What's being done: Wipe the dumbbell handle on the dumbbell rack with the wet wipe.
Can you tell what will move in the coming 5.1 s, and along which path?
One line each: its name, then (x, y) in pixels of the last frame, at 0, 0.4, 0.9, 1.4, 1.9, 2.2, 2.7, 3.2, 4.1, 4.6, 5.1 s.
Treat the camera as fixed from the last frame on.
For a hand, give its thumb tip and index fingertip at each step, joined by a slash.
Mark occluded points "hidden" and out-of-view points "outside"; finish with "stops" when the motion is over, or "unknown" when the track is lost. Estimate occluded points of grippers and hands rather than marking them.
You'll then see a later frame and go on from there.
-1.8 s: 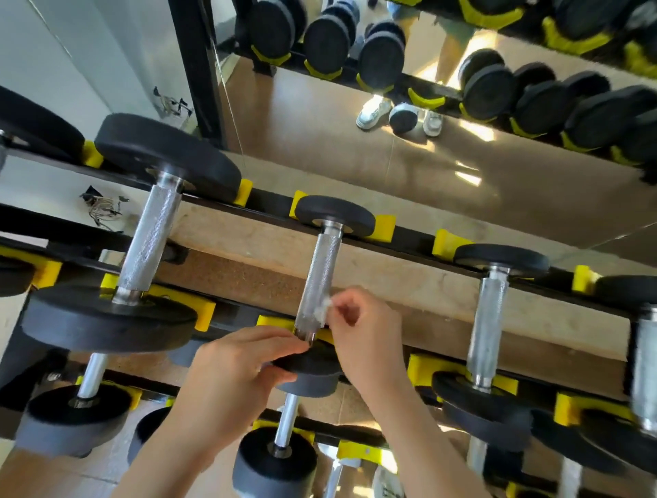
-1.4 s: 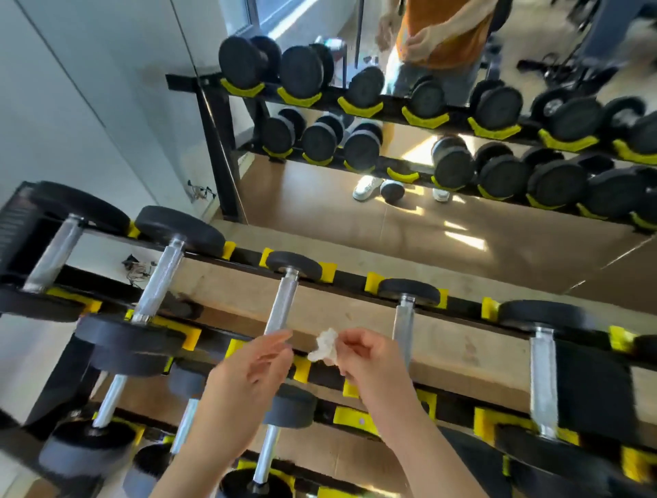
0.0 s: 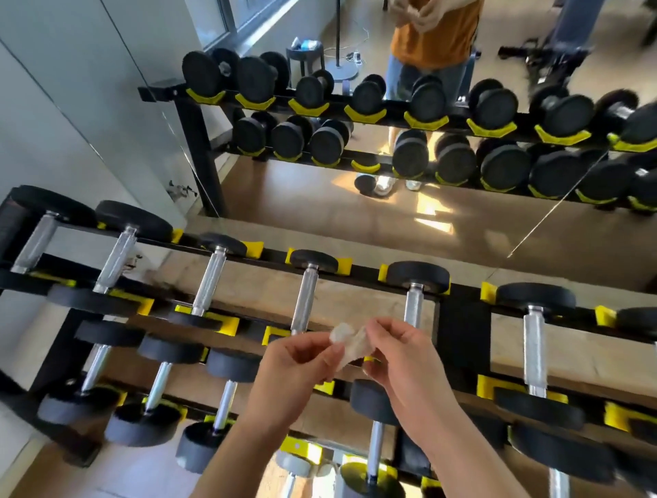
white wet wipe: (351, 343) (337, 335) (369, 346) (306, 314) (311, 281) (313, 287) (312, 283) (300, 301) (308, 291) (303, 296) (300, 294)
left hand: (344, 347)/(351, 350) (322, 324)/(334, 326) (369, 347)/(360, 323) (306, 315)/(309, 315) (302, 351)/(306, 344) (287, 348)/(303, 346) (278, 354)/(286, 330) (283, 359)/(293, 330) (294, 370)/(299, 349) (303, 365)/(301, 348) (278, 350)/(287, 328)
right hand: (365, 321)/(355, 325) (344, 338)/(340, 335) (365, 314)/(366, 321) (308, 311)/(299, 310) (311, 283)/(311, 276) (315, 283)/(310, 283) (313, 284)/(313, 278) (299, 298)/(299, 294) (312, 288)/(308, 285) (306, 294)/(302, 296) (303, 293)/(299, 287)

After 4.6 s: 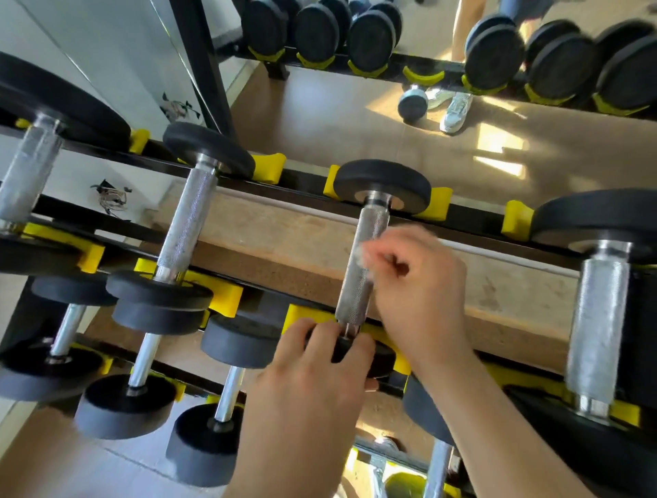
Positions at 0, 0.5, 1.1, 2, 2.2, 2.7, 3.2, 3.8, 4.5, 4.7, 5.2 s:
white wet wipe: (363, 257) (356, 252) (355, 245) (344, 255) (334, 280) (365, 217) (339, 265) (341, 278) (375, 236) (378, 234) (378, 246)
small black dumbbell with thin plates: (361, 267) (351, 265) (354, 266) (353, 263) (355, 260) (360, 265) (347, 263) (357, 263) (362, 265) stops
left hand: (363, 394)/(360, 360) (316, 366)/(334, 324) (320, 367)/(338, 324) (322, 369)/(347, 338) (314, 363)/(333, 318) (321, 399)/(355, 371) (314, 370)/(338, 334) (331, 372)/(356, 330) (353, 308)/(344, 280) (379, 284)/(350, 260) (372, 229)/(359, 246)
right hand: (369, 253)/(362, 257) (363, 251)/(356, 239) (358, 238)/(360, 225) (359, 251)/(351, 247) (351, 278)/(342, 277) (381, 229)/(371, 226) (353, 261)/(341, 260) (363, 277)/(353, 273) (382, 232)/(376, 230) (390, 239)/(380, 226) (390, 243)/(384, 234)

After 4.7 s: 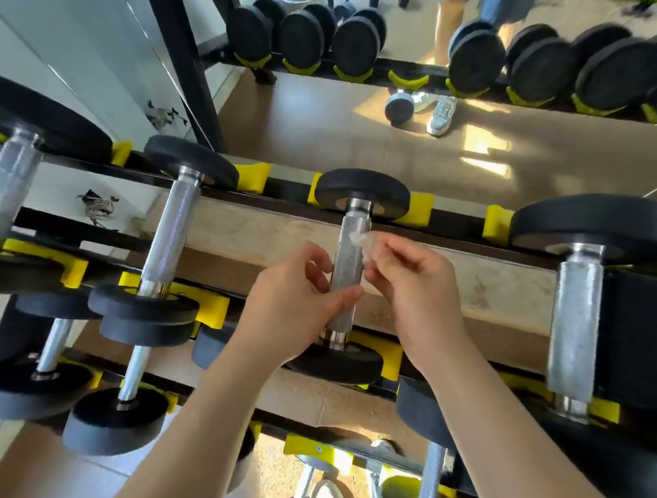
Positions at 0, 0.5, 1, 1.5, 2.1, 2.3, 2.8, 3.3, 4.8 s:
white wet wipe: (361, 241) (362, 254) (376, 264) (362, 223) (338, 290) (342, 233) (362, 225) hidden hidden
left hand: (364, 291)/(335, 268) (355, 237)/(343, 254) (373, 241)/(355, 246) (360, 248)/(348, 242) (334, 292)/(351, 250) (336, 279)/(327, 229) (354, 218)/(354, 220) (355, 213)/(352, 215) (337, 328)/(370, 316)
right hand: (373, 246)/(364, 234) (373, 251)/(367, 242) (372, 260)/(369, 250) (368, 224)/(366, 210) (352, 284)/(340, 283) (349, 224)/(352, 223) (367, 252)/(363, 218) (373, 276)/(367, 230) (343, 325)/(342, 316)

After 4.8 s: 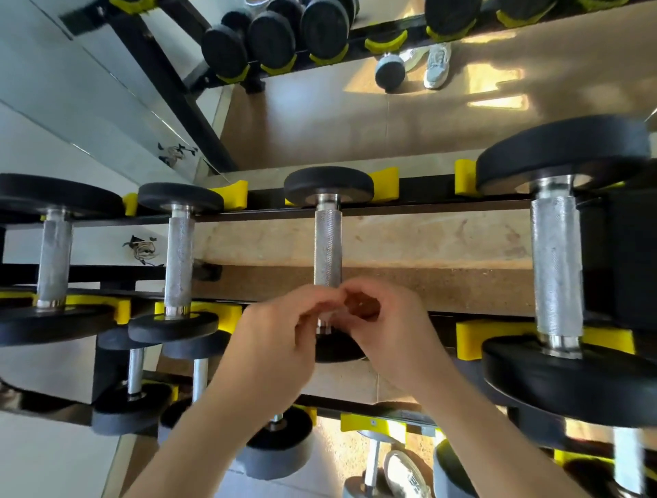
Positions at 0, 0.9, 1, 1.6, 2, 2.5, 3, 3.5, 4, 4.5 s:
white wet wipe: hidden (303, 285) (307, 295) (345, 280) (310, 376) hidden hidden hidden hidden (639, 339)
left hand: (318, 317)/(346, 299) (318, 355)/(316, 331) (319, 354)/(317, 330) (343, 284)/(339, 259) (286, 376)/(274, 381) unknown
right hand: (326, 312)/(322, 305) (320, 299)/(316, 294) (328, 307)/(321, 302) (351, 270)/(341, 272) (359, 285)/(338, 319) unknown

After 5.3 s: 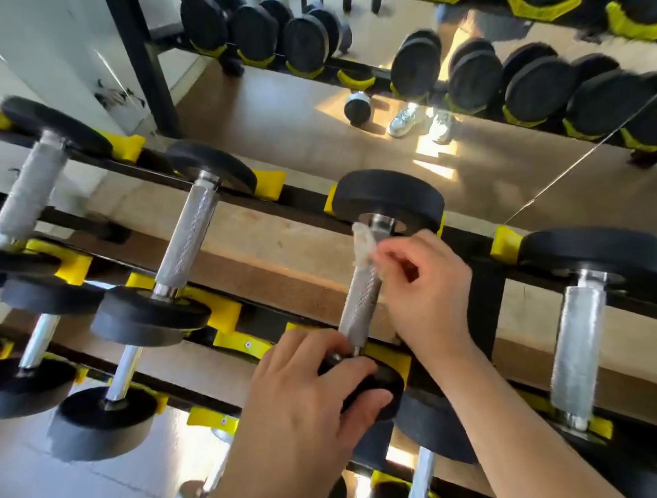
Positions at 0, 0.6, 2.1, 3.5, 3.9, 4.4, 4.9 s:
white wet wipe: (363, 244) (342, 297) (383, 270) hidden (356, 281) (346, 303) (360, 264)
black dumbbell with thick plates: (361, 291) (355, 284) (367, 282) (361, 292) (362, 291) (352, 283) (343, 284)
left hand: (386, 394)/(375, 372) (342, 426)/(355, 378) (354, 345)/(368, 328) (378, 402)/(360, 346) (383, 401)/(378, 373) (395, 408)/(379, 374) (357, 368)/(352, 370)
right hand: (378, 254)/(374, 252) (358, 298)/(358, 302) (376, 266)/(388, 242) (367, 300)/(356, 296) (374, 282)/(359, 276) (358, 302)/(352, 298) (365, 265)/(365, 268)

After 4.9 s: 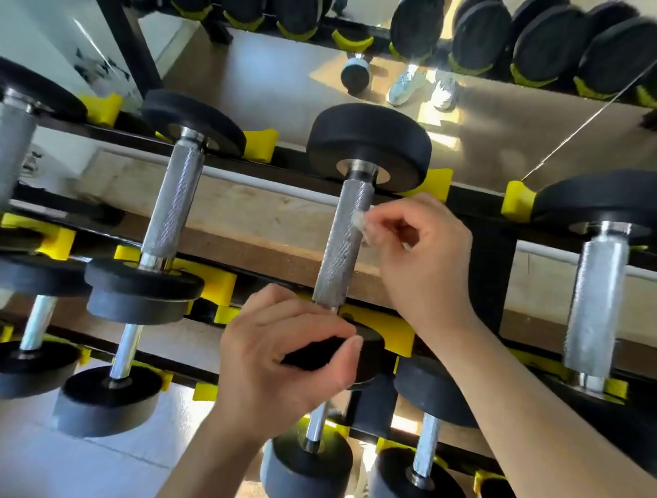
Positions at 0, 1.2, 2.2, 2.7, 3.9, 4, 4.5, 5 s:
white wet wipe: (361, 223) (367, 260) (352, 295) (375, 215) (393, 257) (395, 250) (404, 191) (390, 188)
black dumbbell with thick plates: (343, 244) (357, 241) (364, 241) (369, 245) (371, 248) (372, 248) (375, 249) (383, 253)
left hand: (360, 331)/(355, 333) (296, 274)/(318, 311) (341, 302)/(341, 288) (377, 287)/(358, 262) (360, 189)/(351, 237) (351, 199)/(344, 230) (387, 223)/(391, 188) (388, 196)/(410, 171)
right hand: (366, 223)/(367, 227) (370, 259)/(368, 253) (354, 285)/(348, 289) (378, 203)/(374, 202) (382, 249)/(379, 247) (384, 242)/(380, 243) (405, 189)/(402, 175) (391, 194)/(394, 176)

